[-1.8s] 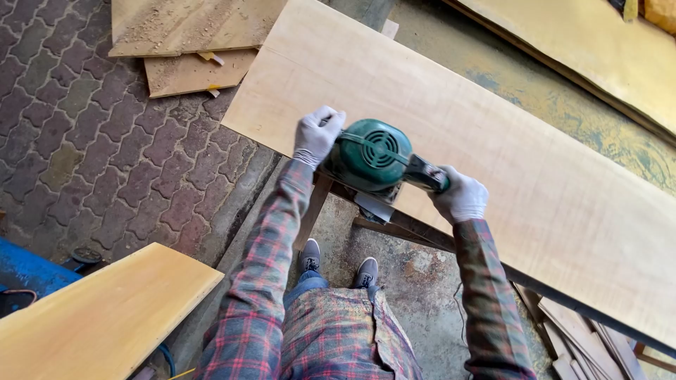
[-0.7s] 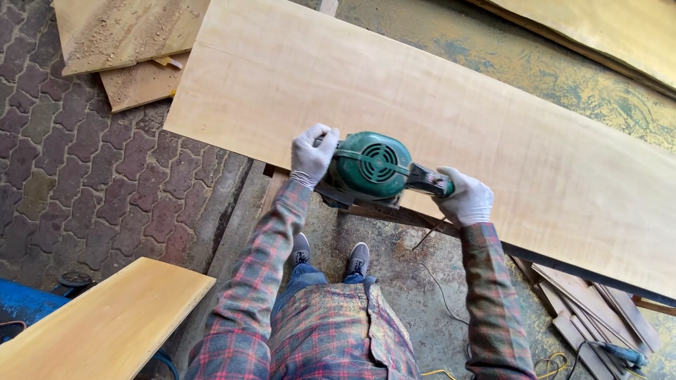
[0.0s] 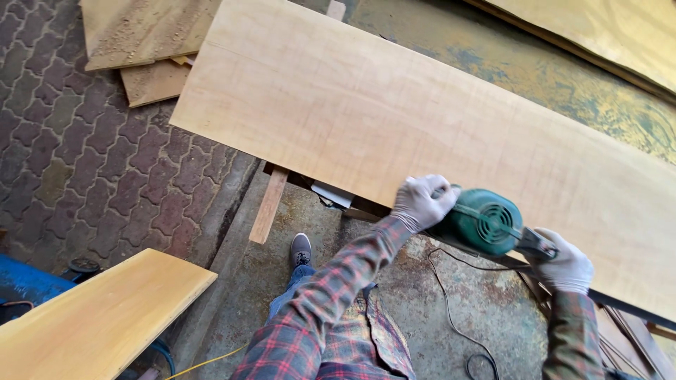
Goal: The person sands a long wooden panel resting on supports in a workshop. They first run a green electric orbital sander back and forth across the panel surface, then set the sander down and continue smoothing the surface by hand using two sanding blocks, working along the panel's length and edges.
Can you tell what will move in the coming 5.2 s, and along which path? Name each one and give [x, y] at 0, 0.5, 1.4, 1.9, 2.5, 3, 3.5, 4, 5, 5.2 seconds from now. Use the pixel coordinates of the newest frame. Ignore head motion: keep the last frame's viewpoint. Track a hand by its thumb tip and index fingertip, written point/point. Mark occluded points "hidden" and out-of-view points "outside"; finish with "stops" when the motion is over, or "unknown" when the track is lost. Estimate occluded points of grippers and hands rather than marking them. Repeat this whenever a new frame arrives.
green electric orbital sander: [486, 223] [472, 222] [317, 157] [253, 134] [269, 136] [285, 148] [303, 159] [328, 171] [465, 207] [502, 207]
left hand: [457, 189]/[445, 194] [445, 194]/[431, 199] [283, 118]/[284, 122] [211, 93]/[212, 100] [228, 96]/[229, 103] [245, 110]/[245, 116] [263, 122]/[263, 128] [291, 132]/[289, 137] [435, 172]/[430, 176] [480, 172]/[471, 175]
right hand: [518, 245]/[536, 230] [511, 241]/[526, 229] [369, 186]/[382, 169] [313, 163]/[323, 148] [330, 164]/[338, 149] [348, 174]/[354, 157] [368, 186]/[376, 167] [390, 201]/[401, 181] [508, 234]/[524, 216] [539, 236]/[553, 219]

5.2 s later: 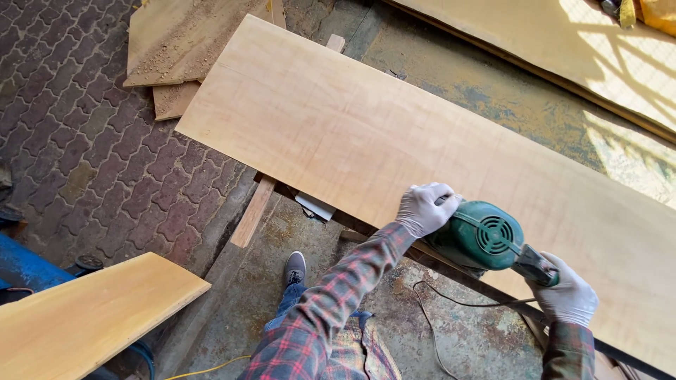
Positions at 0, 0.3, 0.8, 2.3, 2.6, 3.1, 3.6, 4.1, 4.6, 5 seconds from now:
green electric orbital sander: [484, 235] [528, 243] [549, 235] [420, 168] [379, 152] [332, 133] [287, 117] [257, 101] [233, 104] [216, 123]
left hand: [459, 197]/[451, 200] [507, 205]/[497, 207] [530, 197]/[518, 200] [388, 131]/[385, 138] [345, 115]/[343, 122] [294, 97]/[293, 105] [252, 80]/[252, 88] [222, 62]/[222, 71] [197, 62]/[199, 72] [180, 85]/[183, 93]
right hand: [524, 270]/[540, 254] [561, 277]/[580, 263] [577, 266]/[597, 260] [463, 203]/[480, 188] [425, 185]/[441, 169] [379, 166]/[392, 152] [334, 151]/[347, 135] [304, 138]/[317, 118] [281, 144]/[296, 125] [267, 158]/[281, 140]

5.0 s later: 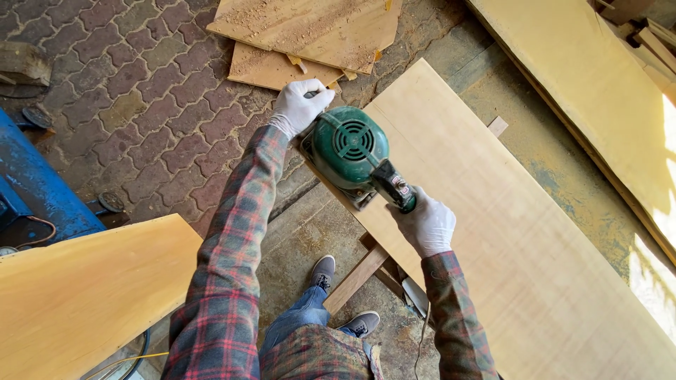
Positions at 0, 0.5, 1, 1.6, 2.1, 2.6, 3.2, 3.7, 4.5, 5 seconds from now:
green electric orbital sander: [350, 148] [346, 153] [384, 152] [344, 143] [338, 155] [403, 177] [408, 192] [394, 188] [478, 255] [545, 308]
left hand: [331, 94]/[328, 102] [328, 100]/[324, 109] [370, 97]/[362, 103] [328, 87]/[325, 95] [318, 99]/[316, 108] [392, 124]/[385, 131] [399, 139]/[390, 146] [383, 134]/[376, 143] [472, 202]/[465, 207] [545, 263]/[534, 263]
right hand: [387, 207]/[407, 192] [387, 209]/[404, 195] [416, 210]/[434, 196] [378, 207]/[398, 189] [376, 215]/[394, 196] [433, 236]/[453, 221] [436, 249]/[455, 234] [422, 248]/[442, 232] [499, 313]/[520, 298] [555, 357]/[576, 347]

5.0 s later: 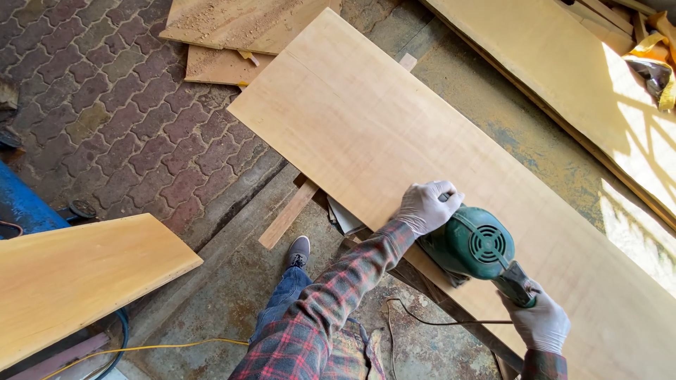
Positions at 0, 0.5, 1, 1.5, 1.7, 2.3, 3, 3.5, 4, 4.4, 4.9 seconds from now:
green electric orbital sander: [476, 244] [475, 254] [409, 217] [327, 164] [320, 159] [385, 211] [483, 280] [517, 310] [507, 292] [495, 263] [478, 248]
left hand: [461, 194]/[454, 198] [458, 208]/[451, 212] [386, 170]/[381, 176] [303, 113]/[302, 122] [296, 105]/[294, 114] [364, 161]/[360, 167] [469, 236]/[459, 236] [512, 274]/[501, 269] [504, 255]/[491, 251] [486, 223]/[475, 223] [468, 207]/[458, 209]
right hand: [498, 293]/[518, 281] [500, 296]/[518, 282] [444, 263]/[460, 245] [371, 211]/[384, 193] [364, 211]/[378, 191] [426, 257]/[441, 240] [509, 324]/[528, 308] [548, 334]/[549, 317] [549, 306]/[552, 290] [513, 303]/[530, 292] [504, 291]/[523, 280]

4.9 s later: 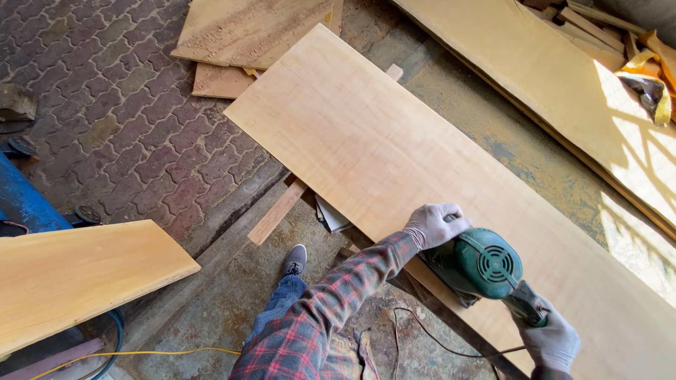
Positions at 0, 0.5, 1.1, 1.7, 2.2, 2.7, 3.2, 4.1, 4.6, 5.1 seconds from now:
green electric orbital sander: [483, 264] [434, 231] [390, 198] [328, 142] [314, 129] [304, 115] [278, 101] [325, 129] [382, 138] [433, 139]
left hand: [470, 222]/[461, 224] [421, 189]/[415, 193] [377, 154]/[374, 159] [318, 94]/[313, 104] [304, 82]/[300, 91] [294, 70]/[290, 79] [268, 57]/[265, 66] [311, 83]/[308, 92] [369, 91]/[365, 98] [421, 91]/[416, 96]
right hand: [511, 308]/[531, 296] [466, 279]/[485, 265] [422, 246]/[440, 236] [362, 188]/[375, 178] [347, 174]/[358, 165] [342, 160]/[351, 149] [309, 146]/[323, 136] [362, 176]/[372, 163] [418, 181]/[429, 168] [464, 183]/[482, 173]

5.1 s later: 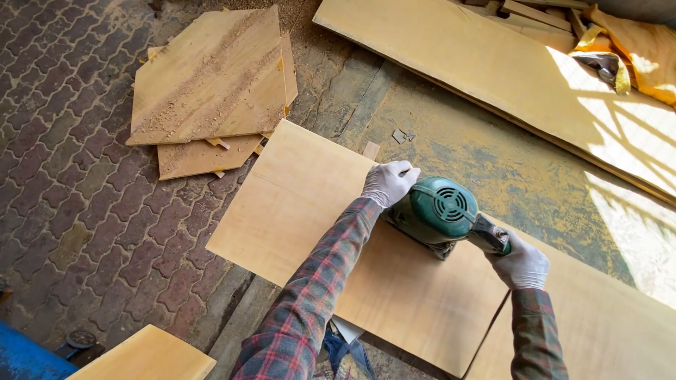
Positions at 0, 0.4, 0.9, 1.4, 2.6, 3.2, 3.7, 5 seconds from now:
green electric orbital sander: [439, 211] [433, 197] [372, 177] [311, 152] [269, 139] [325, 150] [381, 175] [489, 235]
left hand: [417, 171]/[412, 174] [408, 156]/[401, 162] [345, 133]/[342, 138] [282, 105]/[282, 112] [239, 89]/[241, 94] [305, 97]/[303, 103] [362, 124]/[358, 129] [451, 191]/[444, 197]
right hand: [482, 247]/[497, 231] [474, 235]/[489, 218] [417, 216]/[432, 198] [355, 197]/[372, 176] [309, 189]/[326, 170] [359, 208]/[380, 195] [417, 227]/[437, 213] [528, 278]/[552, 273]

